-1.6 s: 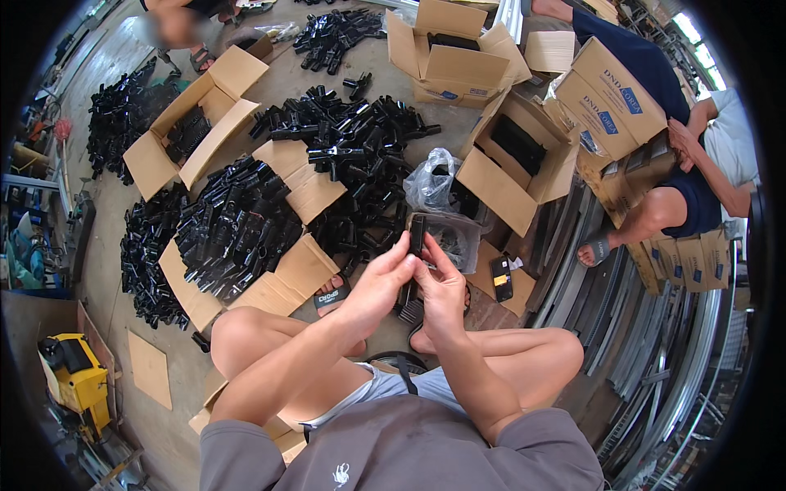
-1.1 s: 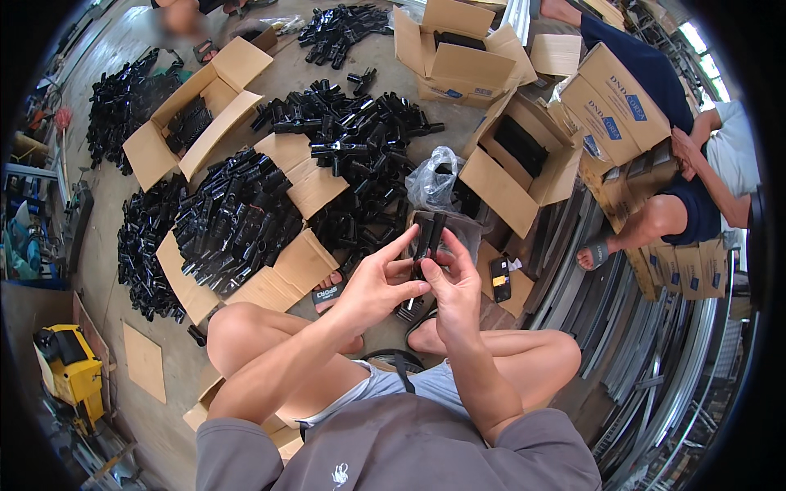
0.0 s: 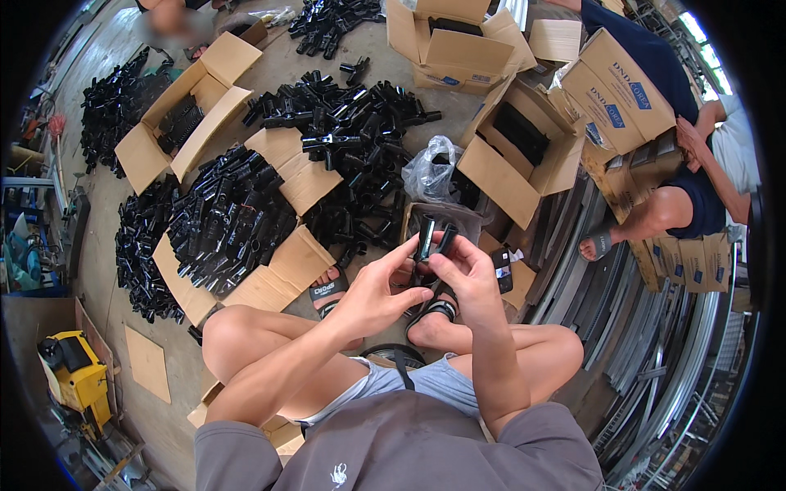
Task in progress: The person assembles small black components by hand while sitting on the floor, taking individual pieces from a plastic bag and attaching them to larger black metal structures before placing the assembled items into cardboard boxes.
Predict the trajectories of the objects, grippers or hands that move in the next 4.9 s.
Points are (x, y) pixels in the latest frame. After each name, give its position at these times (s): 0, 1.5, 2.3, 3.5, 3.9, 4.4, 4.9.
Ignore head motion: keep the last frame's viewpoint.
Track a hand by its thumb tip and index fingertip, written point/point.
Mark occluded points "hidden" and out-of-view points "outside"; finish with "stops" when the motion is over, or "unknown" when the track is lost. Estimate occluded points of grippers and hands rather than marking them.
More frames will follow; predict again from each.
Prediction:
black metal pipe joint: (431, 248) (411, 243) (398, 264) (408, 248) (399, 228) (399, 219) (400, 220)
left hand: (425, 295)/(419, 232) (395, 281)/(402, 226) (376, 287)/(381, 258) (386, 285)/(390, 246) (398, 271)/(385, 227) (402, 264)/(385, 221) (402, 262)/(387, 220)
right hand: (433, 257)/(431, 237) (477, 180)/(483, 172) (409, 261)/(401, 255) (441, 231)/(442, 224) (446, 231)/(447, 229) (444, 232)/(445, 228) (444, 237)/(447, 235)

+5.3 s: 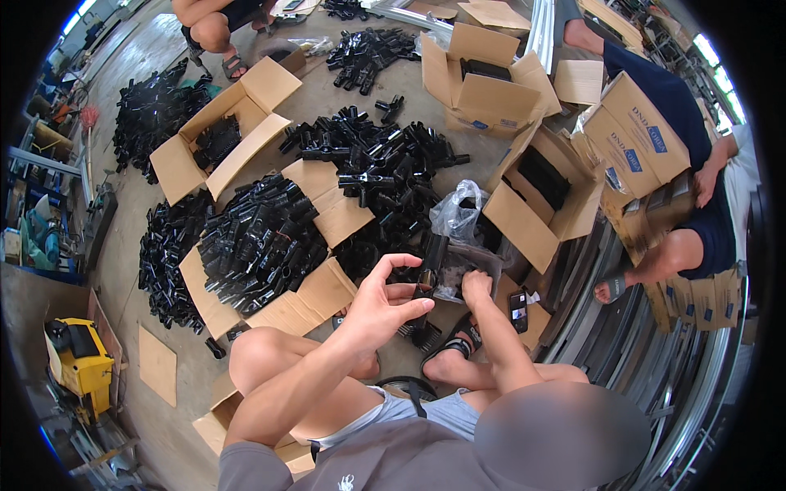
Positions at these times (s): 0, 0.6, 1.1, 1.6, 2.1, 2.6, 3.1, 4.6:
black metal pipe joint: (431, 264) (440, 266) (435, 265) (439, 266) (445, 273) (449, 281) (444, 286) (438, 298)
left hand: (431, 304)/(420, 265) (440, 306)/(425, 264) (433, 313)/(418, 266) (435, 316)/(422, 268) (438, 323)/(430, 273) (438, 328)/(434, 279) (434, 327)/(430, 284) (425, 320)/(433, 276)
right hand: (470, 282)/(472, 278) (467, 270)/(471, 269) (447, 273)/(457, 270) (455, 275)/(461, 266) (469, 275)/(463, 274) (465, 274)/(458, 286) (482, 266)/(454, 296) (486, 228)/(492, 222)

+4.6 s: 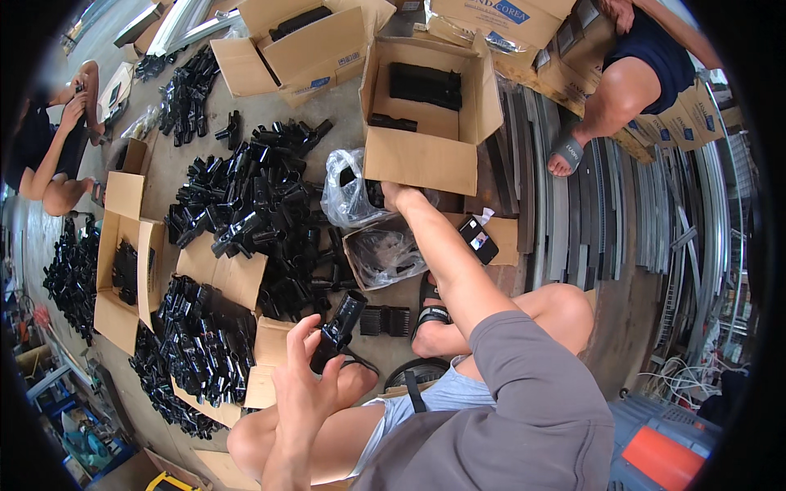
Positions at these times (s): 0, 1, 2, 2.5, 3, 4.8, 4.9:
black metal pipe joint: (338, 331) (329, 355) (321, 365) (320, 362) (317, 361) (346, 304) (344, 305)
left hand: (341, 357)/(315, 318) (330, 378)/(306, 340) (330, 372)/(304, 337) (335, 374)/(311, 345) (335, 373)/(310, 345) (345, 343)/(333, 312) (341, 342)/(331, 312)
right hand: (384, 176)/(387, 166) (371, 306)/(355, 306) (326, 377)/(316, 379) (330, 375)/(329, 371) (326, 374)/(326, 369) (333, 263)/(339, 269) (332, 265)/(336, 262)

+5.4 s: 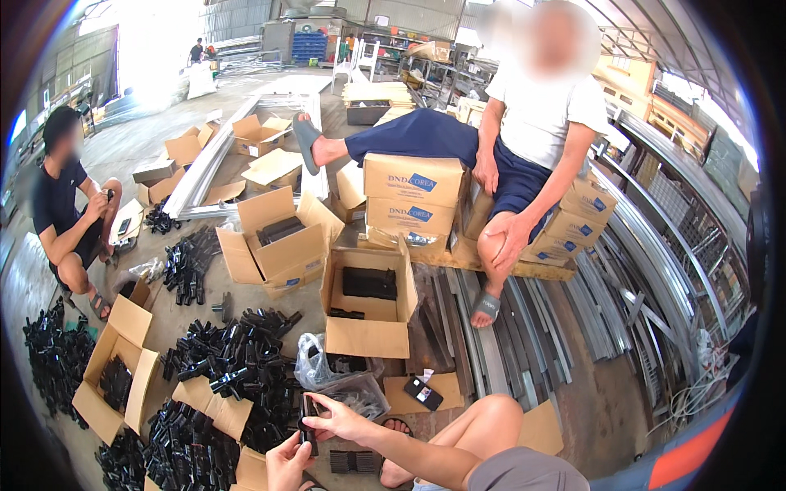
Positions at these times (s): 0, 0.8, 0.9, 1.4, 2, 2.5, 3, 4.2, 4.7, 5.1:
black metal pipe joint: (308, 426) (312, 429) (311, 429) (308, 429) (271, 407) (277, 401) (257, 400) (277, 402) stops
left hand: (309, 445)/(302, 431) (311, 444)/(311, 432) (311, 444)/(311, 432) (306, 443)/(307, 432) (279, 432)/(278, 415) (279, 428)/(279, 409) (265, 428)/(265, 409) (285, 436)/(276, 410) stops
right hand: (304, 418)/(305, 397) (305, 419)/(309, 402) (305, 419)/(309, 403) (303, 415)/(304, 402) (344, 407)/(344, 406) (349, 410)/(351, 407) (293, 401)/(289, 392) (294, 414)/(291, 404) (299, 415)/(297, 406) (300, 408)/(296, 399)

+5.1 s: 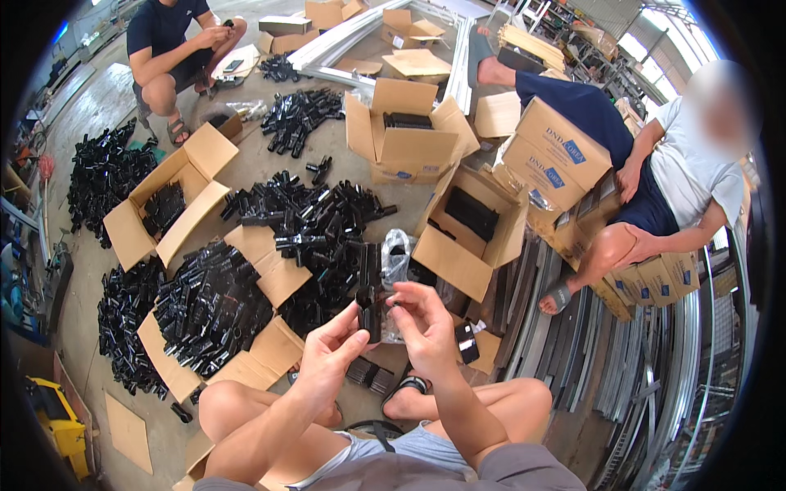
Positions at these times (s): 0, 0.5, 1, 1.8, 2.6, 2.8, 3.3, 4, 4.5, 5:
left hand: (365, 332)/(365, 305) (358, 330)/(347, 299) (359, 332)/(349, 298) (364, 335)/(355, 301) (370, 340)/(362, 302) (371, 342)/(362, 305) (371, 343)/(364, 305) (346, 333)/(359, 301) (355, 338)/(363, 304) (371, 347)/(352, 291)
right hand: (395, 309)/(395, 297) (375, 313)/(383, 308) (375, 321)/(380, 312) (381, 318)/(385, 312) (382, 317)/(387, 320) (381, 319)/(387, 325) (382, 315)/(388, 329) (369, 323)/(374, 311) (379, 287)/(387, 272) (377, 293)/(379, 284)

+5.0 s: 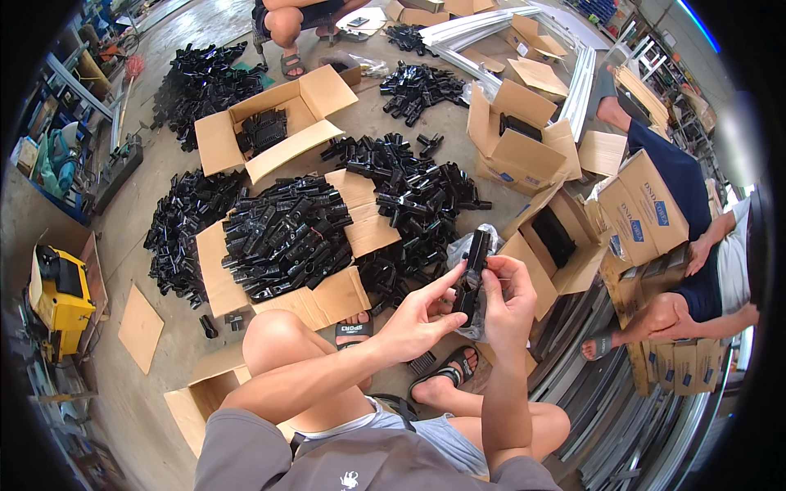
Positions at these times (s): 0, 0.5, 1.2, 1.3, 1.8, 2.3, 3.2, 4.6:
black metal pipe joint: (472, 279) (472, 284) (419, 207) (344, 175) (261, 235) hidden hidden hidden
left hand: (463, 320)/(463, 262) (465, 321)/(459, 260) (417, 272)/(397, 190) (345, 238)/(327, 170) (261, 246)/(255, 230) (268, 241)/(259, 220) (410, 345)/(431, 309) (401, 349)/(422, 312)
right hand: (487, 271)/(492, 263) (488, 272)/(490, 267) (511, 278)/(502, 277) (513, 295)/(506, 290) (606, 413)/(606, 405) (572, 445)/(573, 440) (578, 329)/(575, 327) (432, 349)/(433, 345)

